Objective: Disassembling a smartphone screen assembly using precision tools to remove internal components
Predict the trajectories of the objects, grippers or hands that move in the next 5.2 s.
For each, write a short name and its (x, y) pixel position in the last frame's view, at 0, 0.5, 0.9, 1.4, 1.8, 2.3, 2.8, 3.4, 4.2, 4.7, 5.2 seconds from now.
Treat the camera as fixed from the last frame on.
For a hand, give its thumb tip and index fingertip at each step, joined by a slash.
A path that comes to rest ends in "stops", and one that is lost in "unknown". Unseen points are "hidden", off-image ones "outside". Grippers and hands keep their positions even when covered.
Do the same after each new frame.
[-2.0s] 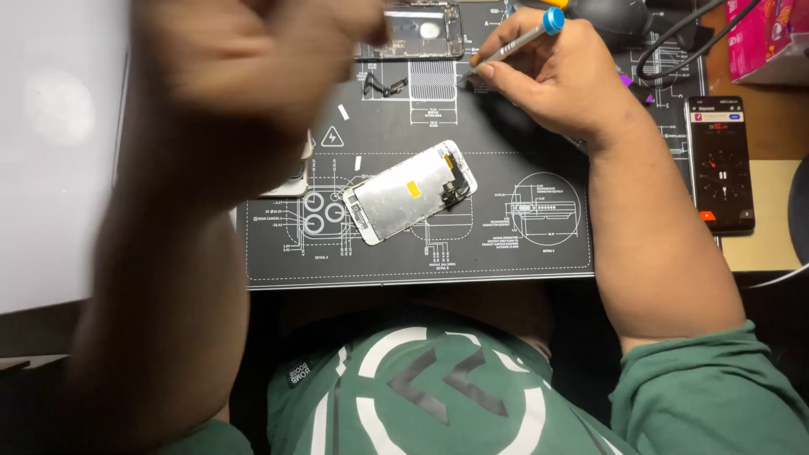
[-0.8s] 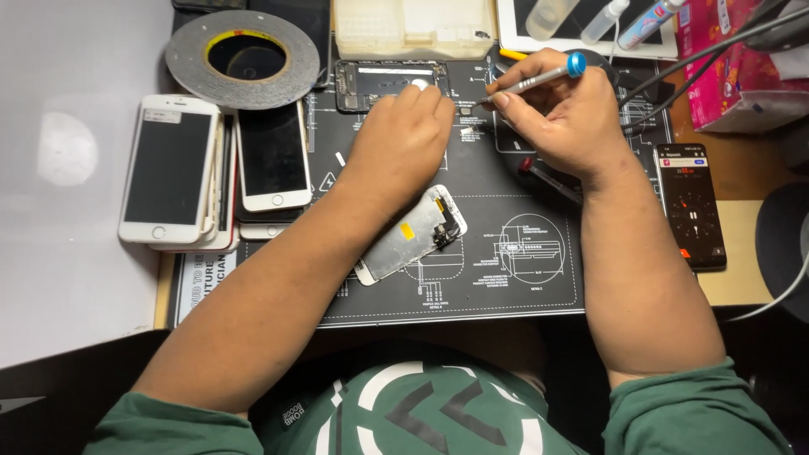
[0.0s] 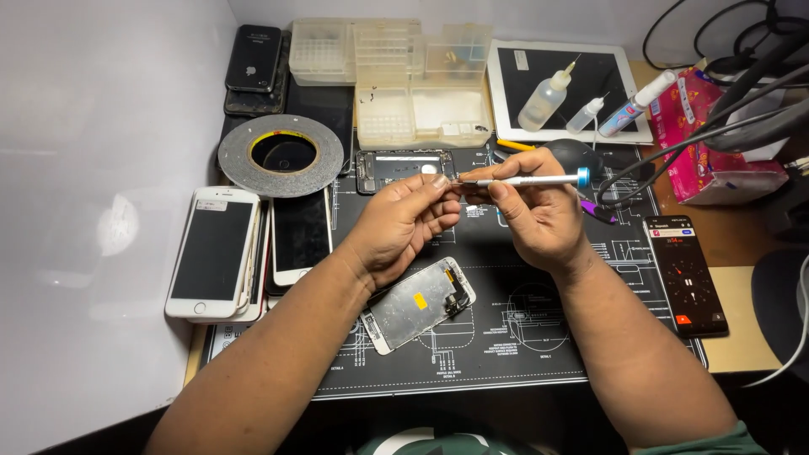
silver precision screwdriver with blue cap: (526, 181) (519, 182) (520, 182) (523, 181) (521, 182) (521, 182) (529, 182) (485, 226) (495, 223) (488, 224) (484, 227)
left hand: (442, 178)/(453, 185) (442, 178)/(455, 185) (442, 177)/(453, 186) (444, 177)/(453, 186) (446, 178)/(453, 188) (445, 177)/(452, 187) (436, 207)/(437, 218) (422, 269)/(423, 261) (434, 260)/(449, 268) (429, 267)/(442, 273) (422, 276)/(447, 293)
right hand: (496, 181)/(500, 175) (491, 185)/(493, 178) (490, 186)/(493, 178) (493, 186)/(496, 178) (492, 187)/(495, 179) (492, 187)/(495, 179) (495, 189)/(499, 183) (466, 241)/(464, 245) (481, 243)/(478, 242) (471, 244)/(468, 242) (468, 245)/(465, 244)

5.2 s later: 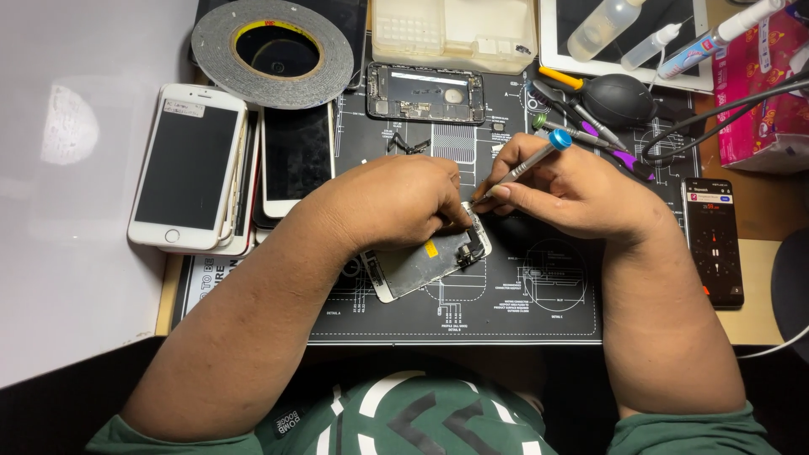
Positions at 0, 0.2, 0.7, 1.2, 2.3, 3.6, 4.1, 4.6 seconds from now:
silver precision screwdriver with blue cap: (522, 169) (550, 144) (536, 146) (535, 148) (536, 148) (564, 135) (578, 127) (597, 112)
left hand: (438, 221)/(464, 242) (435, 205)/(458, 218) (451, 163)/(443, 172) (453, 169)/(445, 178) (453, 171)/(444, 177) (488, 180)/(475, 179) (472, 164)/(479, 164) (473, 100)/(467, 127)
right hand: (500, 190)/(495, 188) (518, 166)/(519, 165) (513, 163)/(510, 158) (513, 164)/(511, 161) (512, 165)/(507, 163) (537, 149)/(538, 146) (545, 139)/(549, 136) (562, 117)/(575, 99)

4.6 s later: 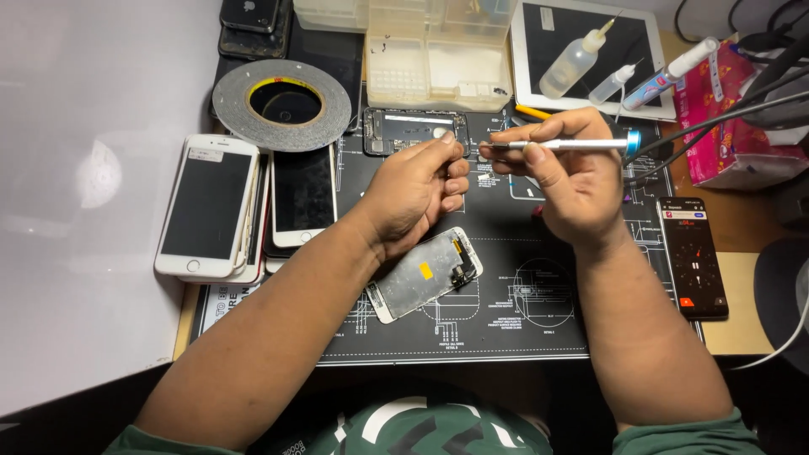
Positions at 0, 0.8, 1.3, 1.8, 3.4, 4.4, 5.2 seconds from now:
silver precision screwdriver with blue cap: (559, 145) (551, 154) (551, 155) (550, 153) (549, 151) (549, 154) (584, 154)
left hand: (455, 138)/(451, 162) (462, 125)/(472, 148) (461, 130)/(469, 151) (462, 131)/(470, 153) (461, 131)/(473, 152) (456, 123)/(470, 152) (442, 203)/(480, 194)
right hand: (530, 151)/(540, 135) (518, 151)/(526, 142) (517, 153)/(525, 145) (516, 152)/(525, 145) (515, 152)/(526, 142) (517, 154)/(528, 144) (550, 156)/(555, 149)

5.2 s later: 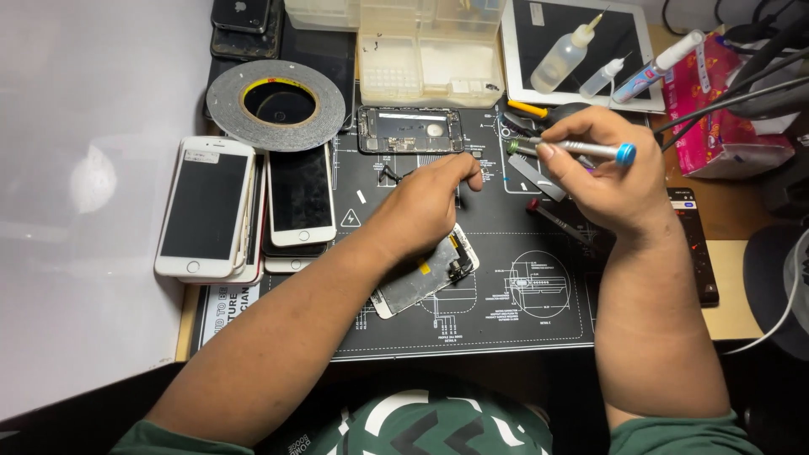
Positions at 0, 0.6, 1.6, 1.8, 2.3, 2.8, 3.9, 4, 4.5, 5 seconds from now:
silver precision screwdriver with blue cap: (575, 148) (547, 198) (540, 202) (546, 198) (558, 194) (555, 190) (549, 193) (544, 191) (465, 228) (474, 220)
left hand: (437, 199)/(474, 189) (422, 158)/(469, 155) (481, 210)/(483, 204) (484, 203)/(491, 207) (483, 202)/(493, 207) (480, 197)/(484, 199) (484, 201)/(483, 199) (475, 194)/(472, 183) (422, 119)/(416, 136) (430, 127)/(422, 142)
right hand: (542, 150)/(547, 143) (529, 200)/(535, 188) (519, 203)/(521, 196) (527, 200)/(525, 195) (546, 198)/(542, 192) (544, 196)/(539, 186) (532, 198)/(524, 189) (530, 196)/(521, 188) (458, 236)/(445, 220) (467, 228)/(454, 212)

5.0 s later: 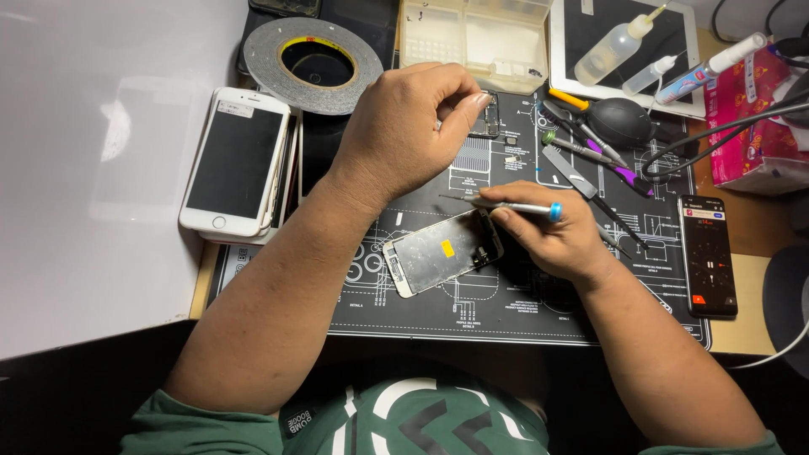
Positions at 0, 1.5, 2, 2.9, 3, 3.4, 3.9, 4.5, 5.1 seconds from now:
silver precision screwdriver with blue cap: (506, 206) (602, 165) (603, 165) (604, 166) (604, 166) (603, 166) (603, 167) (549, 191) (541, 196)
left hand: (480, 100)/(469, 116) (519, 167)/(526, 159) (519, 169)/(526, 157) (521, 171)/(523, 158) (522, 171)/(522, 159) (521, 171)/(523, 158) (501, 159)/(505, 144) (443, 216)/(433, 216) (461, 227)/(436, 220)
right hand: (498, 214)/(485, 196) (606, 165)/(585, 151) (604, 166)/(587, 154) unknown

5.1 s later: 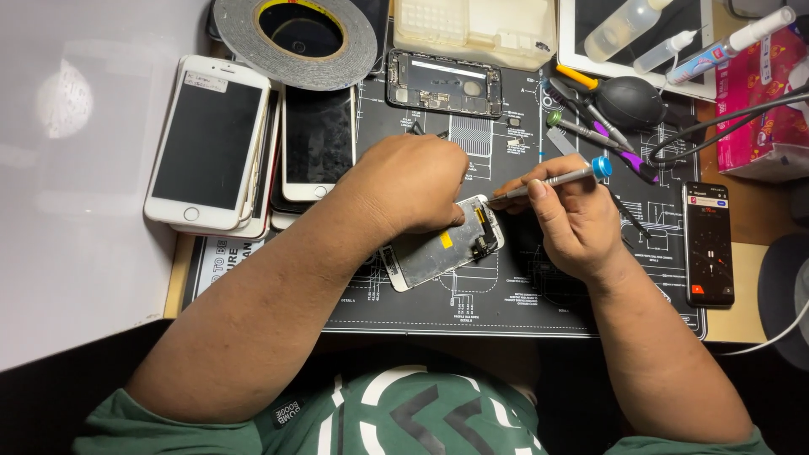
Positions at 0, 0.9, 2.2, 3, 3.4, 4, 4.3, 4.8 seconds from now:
silver precision screwdriver with blue cap: (549, 183) (514, 197) (522, 188) (525, 182) stops
right hand: (535, 181)/(528, 183) (493, 197)/(495, 185) (531, 186)/(552, 152) (523, 185)/(551, 144) (526, 181)/(547, 147) (526, 180)/(549, 139) (523, 182)/(552, 135) (514, 185)/(552, 138)

